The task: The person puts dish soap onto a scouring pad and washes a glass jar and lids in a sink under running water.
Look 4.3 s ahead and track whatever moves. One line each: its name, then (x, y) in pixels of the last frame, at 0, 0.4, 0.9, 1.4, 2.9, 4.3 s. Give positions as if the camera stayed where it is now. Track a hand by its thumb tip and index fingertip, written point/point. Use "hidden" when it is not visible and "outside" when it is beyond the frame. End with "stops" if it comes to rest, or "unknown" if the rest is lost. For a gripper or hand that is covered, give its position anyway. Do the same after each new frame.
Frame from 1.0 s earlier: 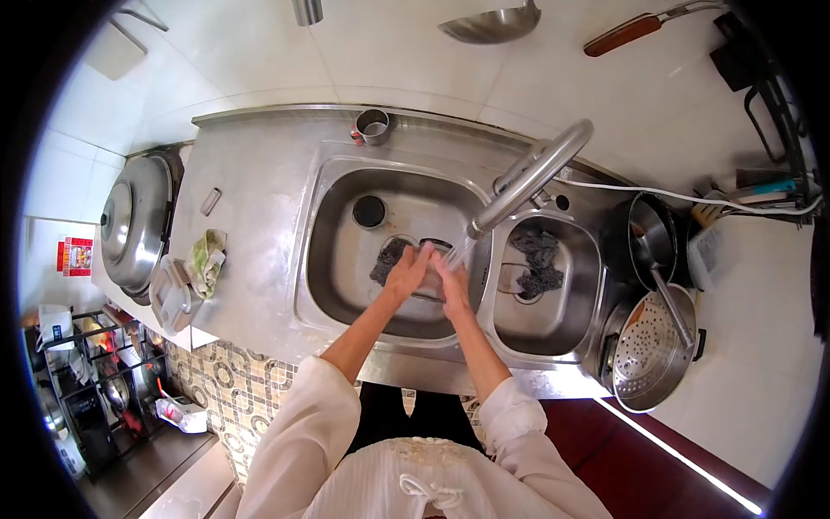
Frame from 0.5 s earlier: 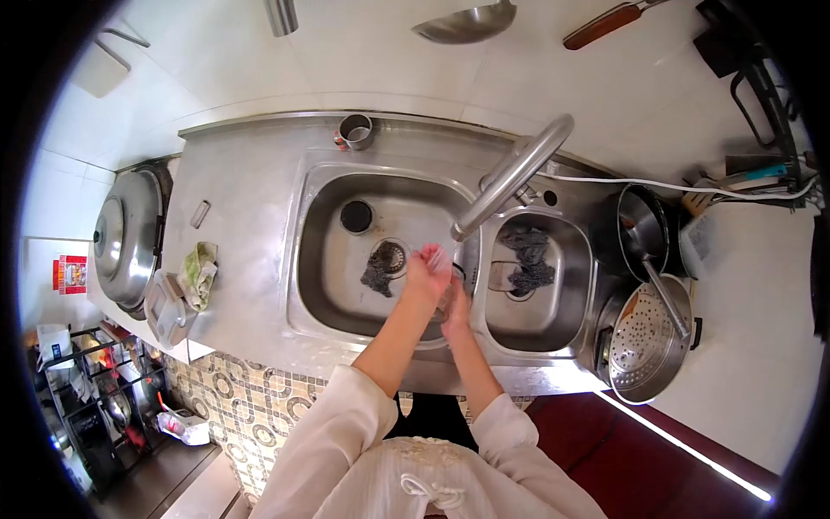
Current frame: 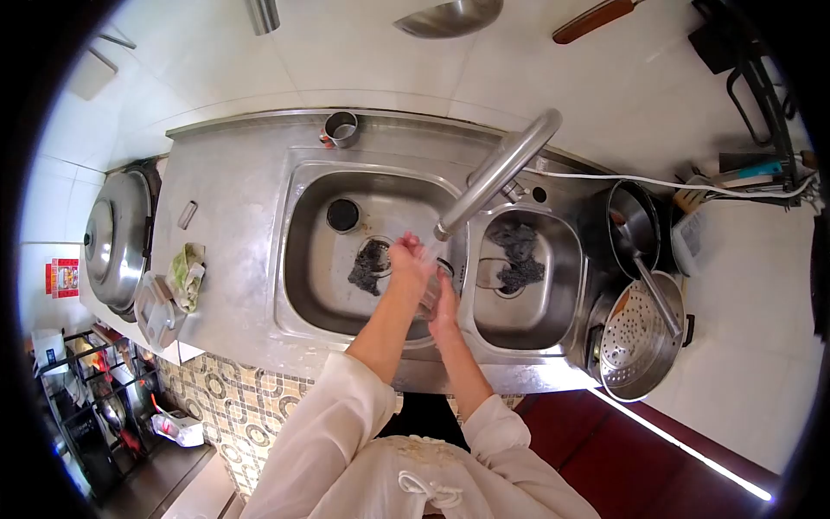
clear glass jar: (433, 285) (434, 280) (409, 261) (398, 255) (382, 267) (218, 164)
left hand: (402, 236)/(409, 234) (408, 238)/(411, 236) (420, 260)/(395, 244) (387, 237)/(405, 244) (400, 282)/(358, 258) (229, 164)/(205, 163)
right hand: (441, 272)/(431, 274) (438, 265)/(428, 266) (422, 249)/(413, 254) (425, 245)/(423, 245) (407, 238)/(401, 242) (431, 266)/(425, 267)

